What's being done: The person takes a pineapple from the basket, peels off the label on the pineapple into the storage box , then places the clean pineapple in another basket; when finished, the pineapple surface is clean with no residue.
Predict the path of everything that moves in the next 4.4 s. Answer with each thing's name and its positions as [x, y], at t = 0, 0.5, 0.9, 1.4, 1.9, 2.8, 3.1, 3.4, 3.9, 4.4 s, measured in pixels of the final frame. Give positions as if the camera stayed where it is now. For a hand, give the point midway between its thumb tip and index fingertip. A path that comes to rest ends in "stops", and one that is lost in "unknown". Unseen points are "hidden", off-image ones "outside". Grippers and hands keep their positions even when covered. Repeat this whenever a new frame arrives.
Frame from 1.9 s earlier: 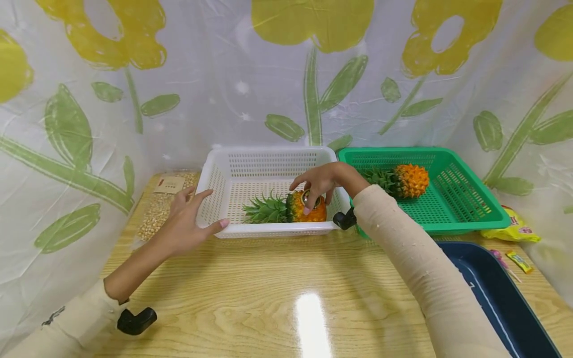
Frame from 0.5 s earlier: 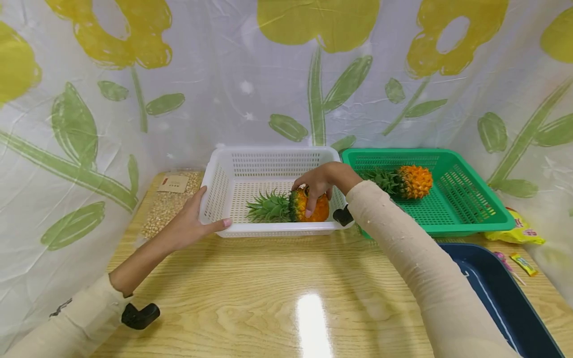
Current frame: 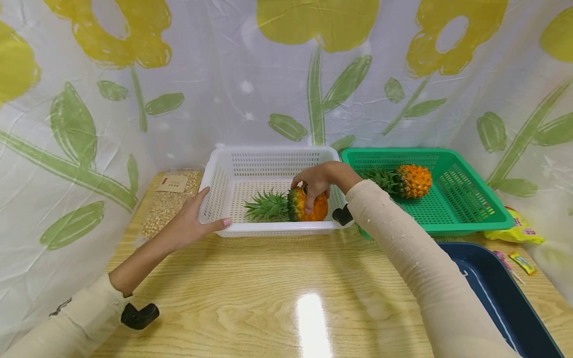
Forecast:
small orange pineapple with green crown: [295, 205] [293, 199] [294, 191] [303, 190] [304, 207] [307, 250] [306, 267] [306, 277] [309, 283] [311, 281]
round black and gold label sticker: [306, 187] [305, 181] [312, 174] [323, 172] [325, 188] [330, 231] [330, 248] [329, 261] [331, 270] [330, 269]
right hand: [290, 200] [290, 193] [293, 185] [300, 183] [302, 200] [305, 243] [304, 259] [305, 271] [307, 277] [309, 275]

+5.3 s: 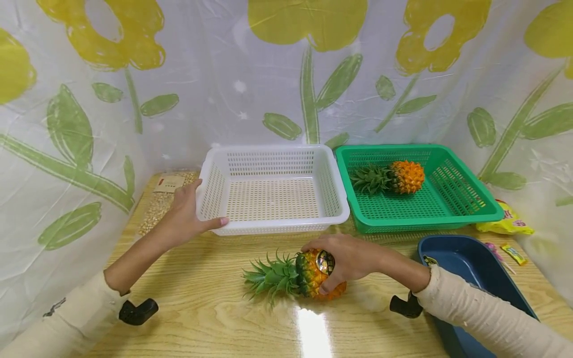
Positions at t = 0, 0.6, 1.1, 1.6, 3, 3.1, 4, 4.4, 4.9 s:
left hand: [212, 199] [250, 230] [280, 261] [288, 270] [285, 270] stops
right hand: [303, 268] [304, 267] [306, 269] [306, 269] [311, 254] [312, 254] [314, 250] [314, 248] [318, 252]

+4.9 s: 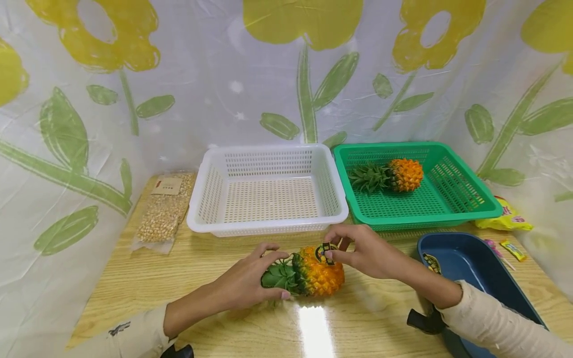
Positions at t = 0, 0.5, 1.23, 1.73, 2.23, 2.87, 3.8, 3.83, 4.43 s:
round black and gold label sticker: [326, 254] [350, 250] [396, 251] [424, 249] [444, 268] [450, 296] stops
right hand: [318, 251] [341, 246] [385, 240] [416, 240] [433, 255] [438, 283] unknown

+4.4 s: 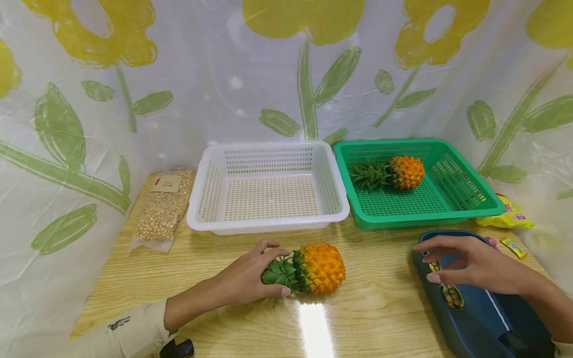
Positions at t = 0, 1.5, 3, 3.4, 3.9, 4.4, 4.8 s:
small orange pineapple with green crown: [304, 270] [305, 270] [303, 269] [303, 268] [305, 269] [313, 268] [323, 263]
right hand: [414, 259] [315, 253] [301, 263] [301, 263] [304, 263] [311, 263] [321, 257]

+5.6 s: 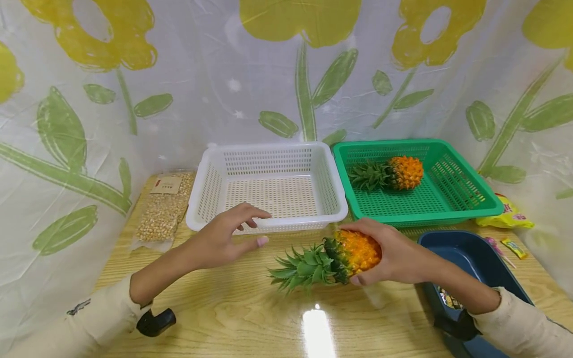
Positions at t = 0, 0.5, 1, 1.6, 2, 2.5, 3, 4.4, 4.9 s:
small orange pineapple with green crown: [340, 257] [355, 242] [371, 219] [389, 198] [402, 190] [415, 180] [420, 176] [418, 190] [414, 194]
right hand: [336, 250] [352, 235] [369, 214] [385, 194] [396, 184] [409, 173] [415, 168] [410, 178] [403, 183]

